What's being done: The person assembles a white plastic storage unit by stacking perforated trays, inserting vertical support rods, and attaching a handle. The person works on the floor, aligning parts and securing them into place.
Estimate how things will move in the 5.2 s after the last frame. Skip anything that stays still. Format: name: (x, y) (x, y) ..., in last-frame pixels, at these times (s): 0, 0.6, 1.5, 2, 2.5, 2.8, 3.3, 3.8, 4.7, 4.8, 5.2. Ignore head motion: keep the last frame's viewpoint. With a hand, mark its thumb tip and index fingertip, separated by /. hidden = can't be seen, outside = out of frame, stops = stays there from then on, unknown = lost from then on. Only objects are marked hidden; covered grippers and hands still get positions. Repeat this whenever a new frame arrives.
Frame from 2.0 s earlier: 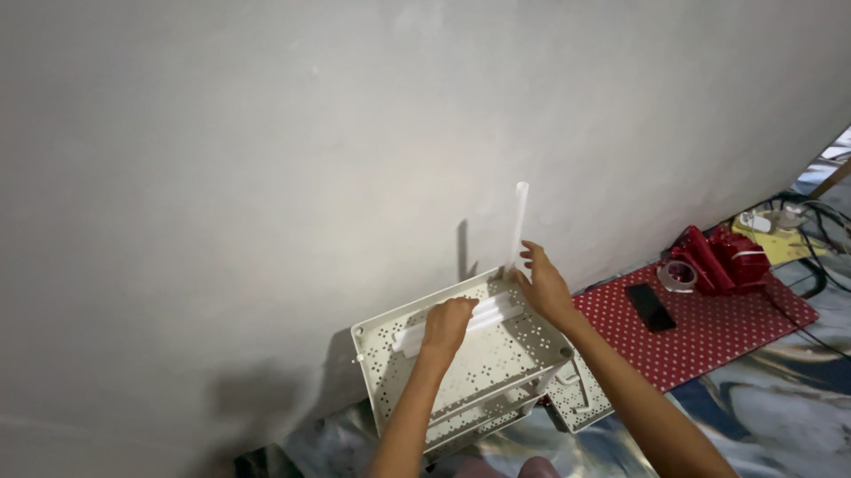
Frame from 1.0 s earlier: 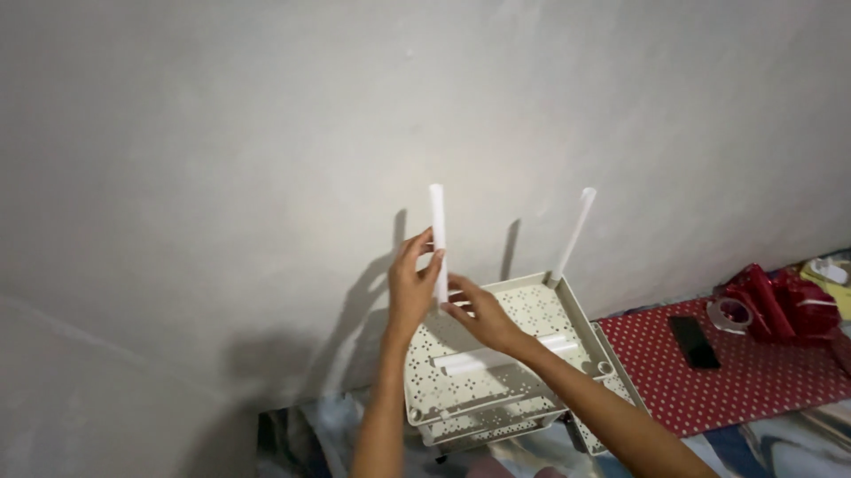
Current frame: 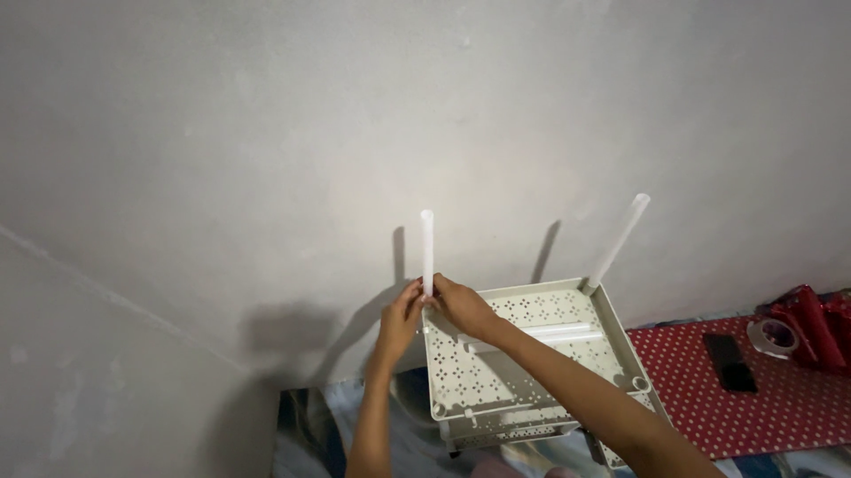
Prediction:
white plastic support rod: (428, 255) (421, 262) (441, 272) stops
white plastic support rod: (532, 331) (532, 331) (559, 342) (571, 335) (634, 290) (667, 290) (738, 343) (762, 342) (730, 354) (736, 352) (750, 362)
left hand: (425, 296)/(423, 279) (422, 300)/(423, 288) (522, 346)/(528, 333) (531, 340)/(542, 323) (579, 317)/(582, 297) (652, 320)/(651, 298) (705, 378)/(702, 359) (701, 389)/(703, 366) (694, 399)/(698, 375) (693, 398)/(698, 372) (680, 389)/(695, 371)
right hand: (426, 298)/(431, 288) (424, 300)/(435, 291) (582, 342)/(573, 335) (583, 336)/(575, 326) (637, 291)/(663, 259) (627, 344)/(625, 309) (680, 393)/(676, 369) (685, 400)/(684, 377) (678, 401)/(689, 382) (677, 397)/(689, 378) (673, 388)/(691, 369)

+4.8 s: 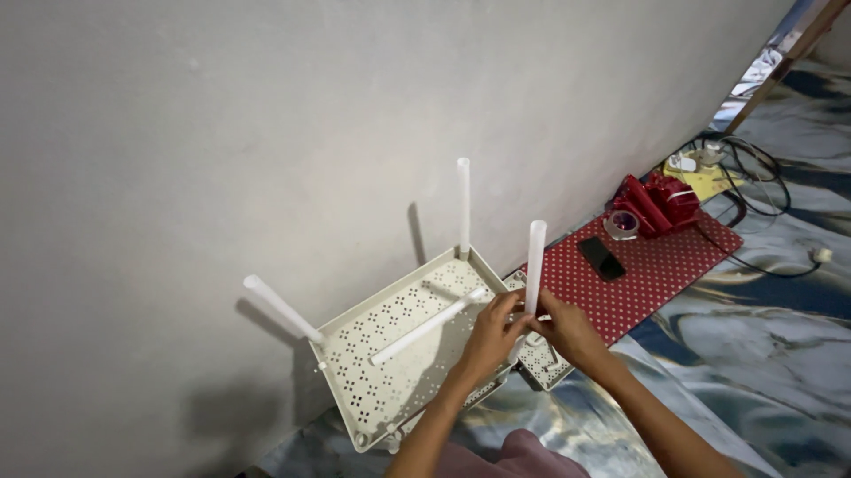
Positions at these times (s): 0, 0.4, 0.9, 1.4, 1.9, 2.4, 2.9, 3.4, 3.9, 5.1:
white plastic support rod: (535, 268) (544, 272) (536, 286) (540, 280) (541, 281) (541, 287) (515, 281) stops
white plastic support rod: (427, 327) (427, 327) (427, 327) (427, 327) (427, 327) (427, 327) (379, 333) (254, 359) (195, 448) outside
left hand: (531, 317)/(528, 293) (520, 314)/(526, 292) (532, 318)/(528, 307) (520, 320)/(524, 307) (520, 323)/(519, 318) (469, 312)/(477, 295) (395, 328)/(401, 303) (331, 332)/(314, 303) (280, 400)/(267, 372) (292, 441)/(294, 420)
right hand: (525, 319)/(529, 298) (517, 315)/(524, 292) (516, 325)/(517, 298) (528, 313)/(521, 296) (521, 312)/(529, 301) (514, 318)/(554, 280) (452, 345)/(446, 333) (346, 375)/(341, 357) (301, 442)/(301, 426) (309, 454)/(299, 421)

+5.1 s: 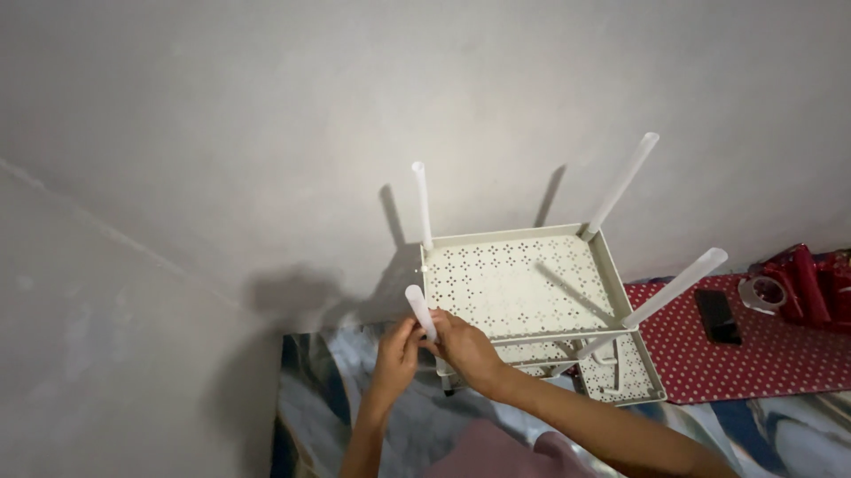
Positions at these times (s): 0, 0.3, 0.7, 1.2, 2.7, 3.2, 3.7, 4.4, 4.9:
white perforated tray with loose handles: (613, 366) (613, 366) (613, 366) (613, 366) (613, 366) (619, 362) (671, 375) outside outside
left hand: (422, 327)/(429, 312) (429, 339)/(429, 312) (431, 348)/(442, 327) (438, 346)/(444, 325) (624, 409)/(626, 384) (624, 422)/(620, 395) (666, 406)/(675, 393) (806, 429)/(841, 416) (702, 291)/(699, 209)
right hand: (427, 345)/(429, 316) (431, 354)/(428, 335) (433, 352)/(428, 344) (439, 360)/(436, 337) (646, 417)/(651, 433) (617, 416)/(624, 419) (675, 453)/(692, 457) outside outside

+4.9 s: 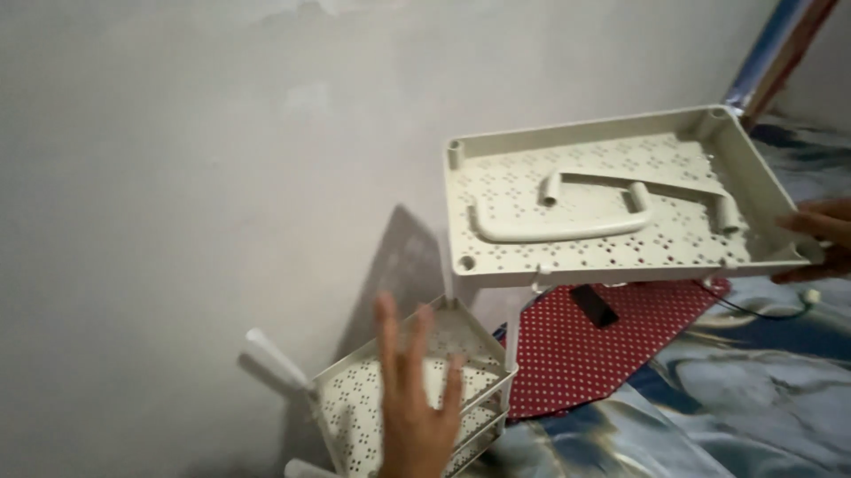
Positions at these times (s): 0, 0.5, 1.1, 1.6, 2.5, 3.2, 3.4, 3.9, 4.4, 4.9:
white perforated tray with loose handles: (618, 202) (390, 267) (372, 299) (379, 300) (376, 321) (370, 333) (369, 322) (368, 321) (367, 329) (365, 335)
left hand: (459, 359)/(421, 309) (282, 417)/(240, 379) (258, 476)/(236, 439) (269, 466)/(248, 436) (287, 449)/(278, 415) (356, 435)/(331, 411) (480, 367)/(478, 330) (493, 315)/(507, 265) (502, 320)/(506, 279) (496, 331)/(502, 285)
right hand: (739, 234)/(741, 237) (518, 216)/(525, 224) (477, 243)/(484, 246) (485, 246)/(491, 252) (490, 254)/(491, 258) (504, 256)/(501, 272) (523, 283)/(508, 270) (517, 301)/(511, 266) (518, 316)/(506, 266) (516, 321)/(505, 277)

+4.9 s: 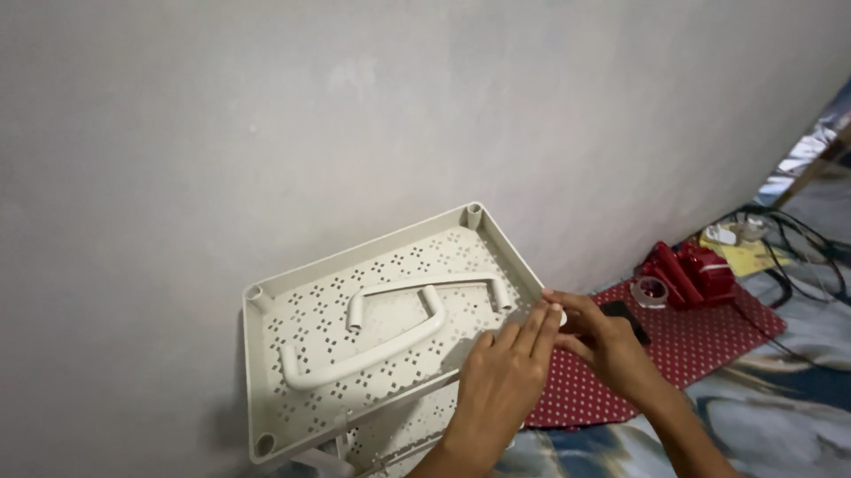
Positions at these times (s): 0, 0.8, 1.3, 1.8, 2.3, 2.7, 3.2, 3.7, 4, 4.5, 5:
white plastic support rod: (530, 339) (530, 339) (530, 339) (530, 339) (530, 339) (530, 339) (530, 339) (530, 339) (534, 387) (517, 461) hidden
white plastic support rod: (326, 462) (326, 462) hidden hidden hidden hidden (314, 458) (325, 462) (304, 461) (284, 436) hidden
white perforated tray with loose handles: (392, 328) (387, 303) (380, 301) (379, 303) (378, 304) (381, 306) (401, 305) (401, 310) (398, 323) (394, 347) (393, 366)
white tiered plastic storage rack: (406, 432) (406, 432) (406, 432) (406, 432) (406, 432) (406, 432) (406, 432) (419, 434) (413, 444) (394, 477) outside
left hand: (534, 351)/(548, 303) (482, 402)/(490, 375) (289, 441)/(269, 419) (270, 440)/(285, 409) (272, 442)/(289, 415) (269, 444)/(285, 417) (277, 450)/(273, 416) (313, 448)/(285, 425) (284, 451)/(266, 429) (250, 419)/(240, 394) (245, 375)/(233, 340)
right hand: (554, 340)/(550, 291) (547, 339)/(549, 263) (284, 450)/(255, 409) (290, 439)/(265, 421) (295, 435)/(264, 420) (302, 440)/(271, 429) (307, 460)/(286, 419) (573, 298)/(544, 292) (583, 333)/(545, 321) (551, 431)/(543, 379) outside

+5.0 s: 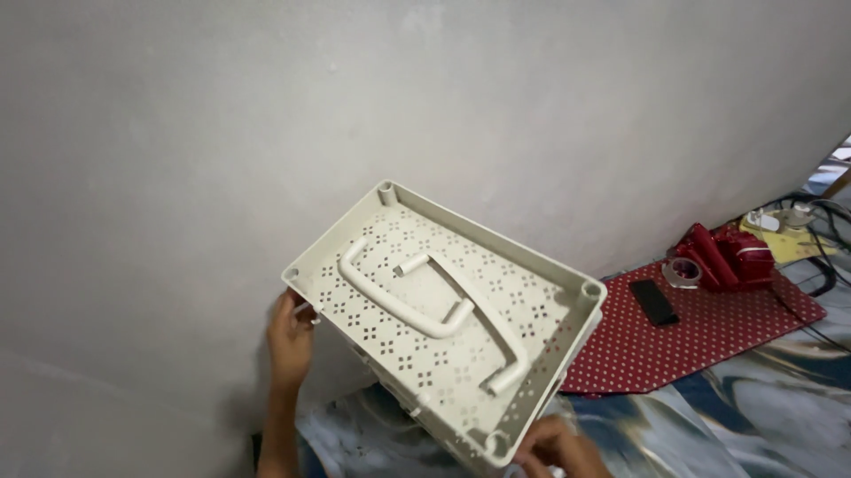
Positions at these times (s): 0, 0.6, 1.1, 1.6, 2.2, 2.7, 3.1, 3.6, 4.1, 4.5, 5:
white perforated tray with loose handles: (441, 316) (465, 328) (464, 308) (446, 312) (405, 326) (405, 310) (401, 316) (398, 321) (393, 336) (375, 334) (363, 320)
white tiered plastic storage rack: (412, 412) (544, 445) hidden hidden outside outside outside outside outside (469, 416) (438, 409)
left hand: (309, 314)/(300, 282) (321, 293)/(301, 257) (593, 381)/(598, 344) (544, 420)/(552, 376) (518, 434)/(532, 386) (512, 433)/(528, 389) (496, 449)/(519, 399) outside/(517, 416) outside/(494, 450) outside (298, 476)/(288, 466)
right hand: (518, 450)/(526, 442) (530, 461)/(526, 447) (606, 385)/(612, 352) (574, 410)/(566, 379) (528, 425)/(510, 401) (521, 415)/(505, 393) (510, 424)/(494, 409) (511, 435)/(500, 426) (522, 383)/(504, 373) (486, 264)/(484, 231) (499, 286)/(495, 271)

